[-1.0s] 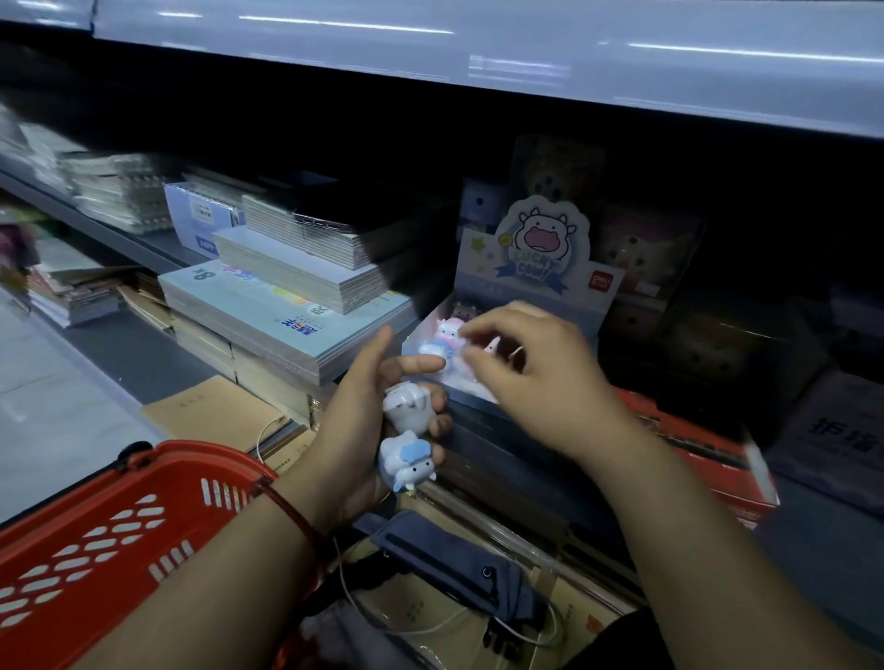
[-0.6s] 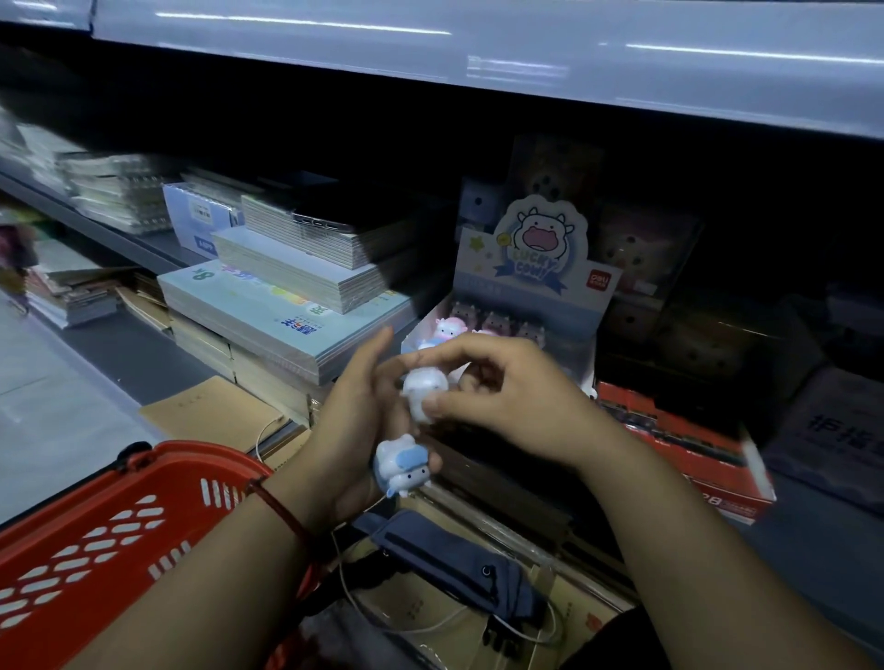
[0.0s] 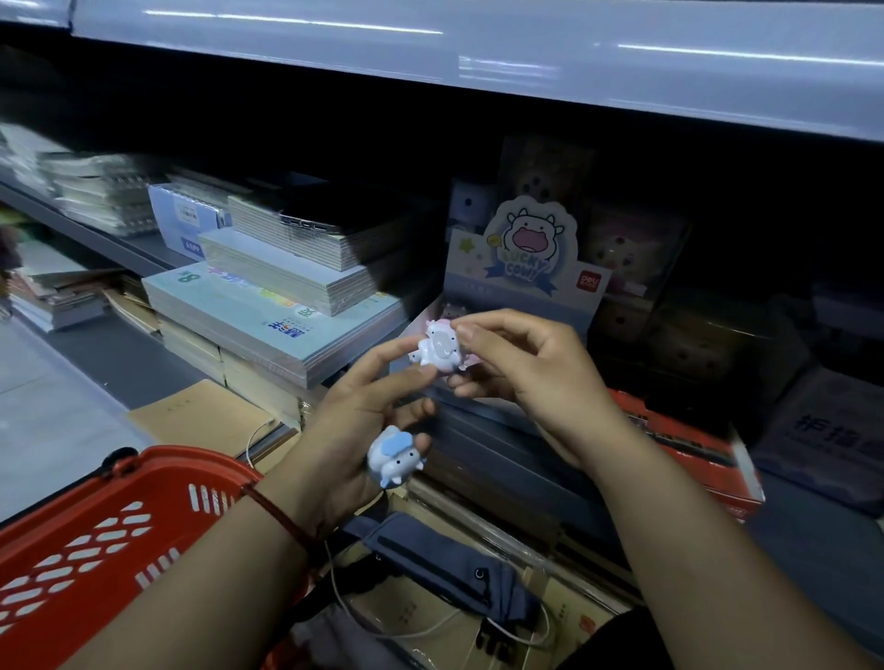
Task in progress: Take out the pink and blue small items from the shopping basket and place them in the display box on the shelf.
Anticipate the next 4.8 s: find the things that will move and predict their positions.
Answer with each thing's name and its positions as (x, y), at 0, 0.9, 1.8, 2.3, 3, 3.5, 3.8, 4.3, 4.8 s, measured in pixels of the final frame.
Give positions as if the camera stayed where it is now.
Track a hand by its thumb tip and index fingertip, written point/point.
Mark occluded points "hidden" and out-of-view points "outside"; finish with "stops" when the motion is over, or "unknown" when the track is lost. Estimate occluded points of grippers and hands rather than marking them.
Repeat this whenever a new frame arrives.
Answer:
pale gray cow figurine: (439, 347) (558, 347) stops
blue cow figurine: (394, 456) (415, 460) (409, 465) (407, 465) (397, 398) (441, 357) (464, 360) (456, 364) (445, 355)
left hand: (437, 374)/(437, 343) (456, 377)/(455, 357) (438, 367)/(446, 359) (439, 365)/(449, 360) (387, 348)/(381, 340) (415, 362)/(423, 353) (405, 394)/(411, 358) (414, 395)/(420, 357) (406, 384)/(400, 338)
right hand: (461, 339)/(452, 330) (557, 344)/(551, 328) (564, 343)/(557, 327) (570, 355)/(562, 342) (385, 412)/(397, 378) (437, 362)/(435, 329) (464, 369)/(457, 335) (466, 361)/(451, 340) (491, 404)/(483, 386)

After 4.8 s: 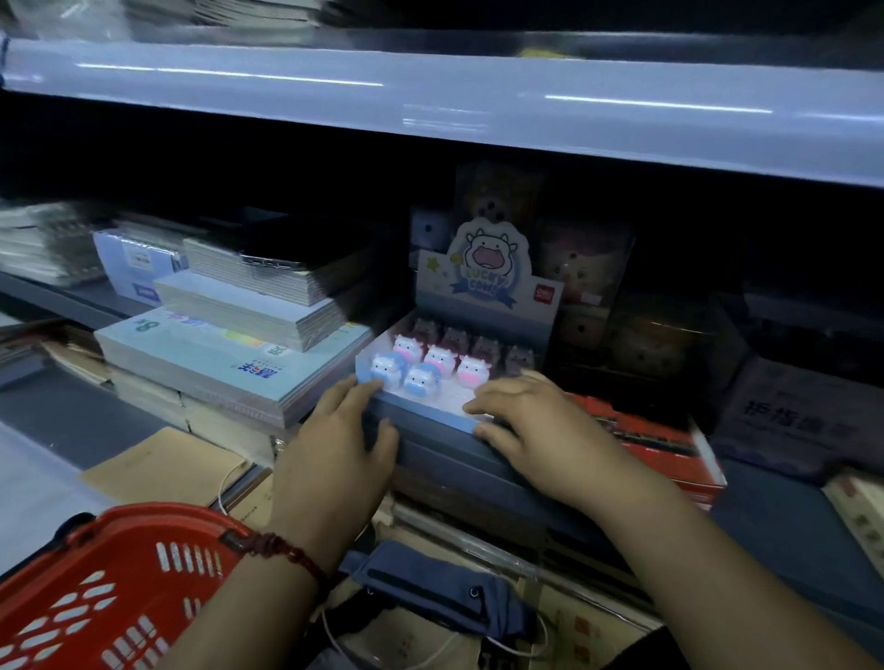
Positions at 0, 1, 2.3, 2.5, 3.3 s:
red box of 2B erasers: (642, 445) (650, 449) (626, 438) (625, 441) (620, 430)
left hand: (386, 412)/(376, 366) (584, 498)/(585, 455) (562, 472)/(551, 394) (570, 486)/(556, 402) (589, 466)/(575, 408)
right hand: (471, 423)/(462, 406) (660, 508)/(657, 451) (634, 471)/(635, 434) (624, 459)/(624, 419) (586, 438)/(588, 387)

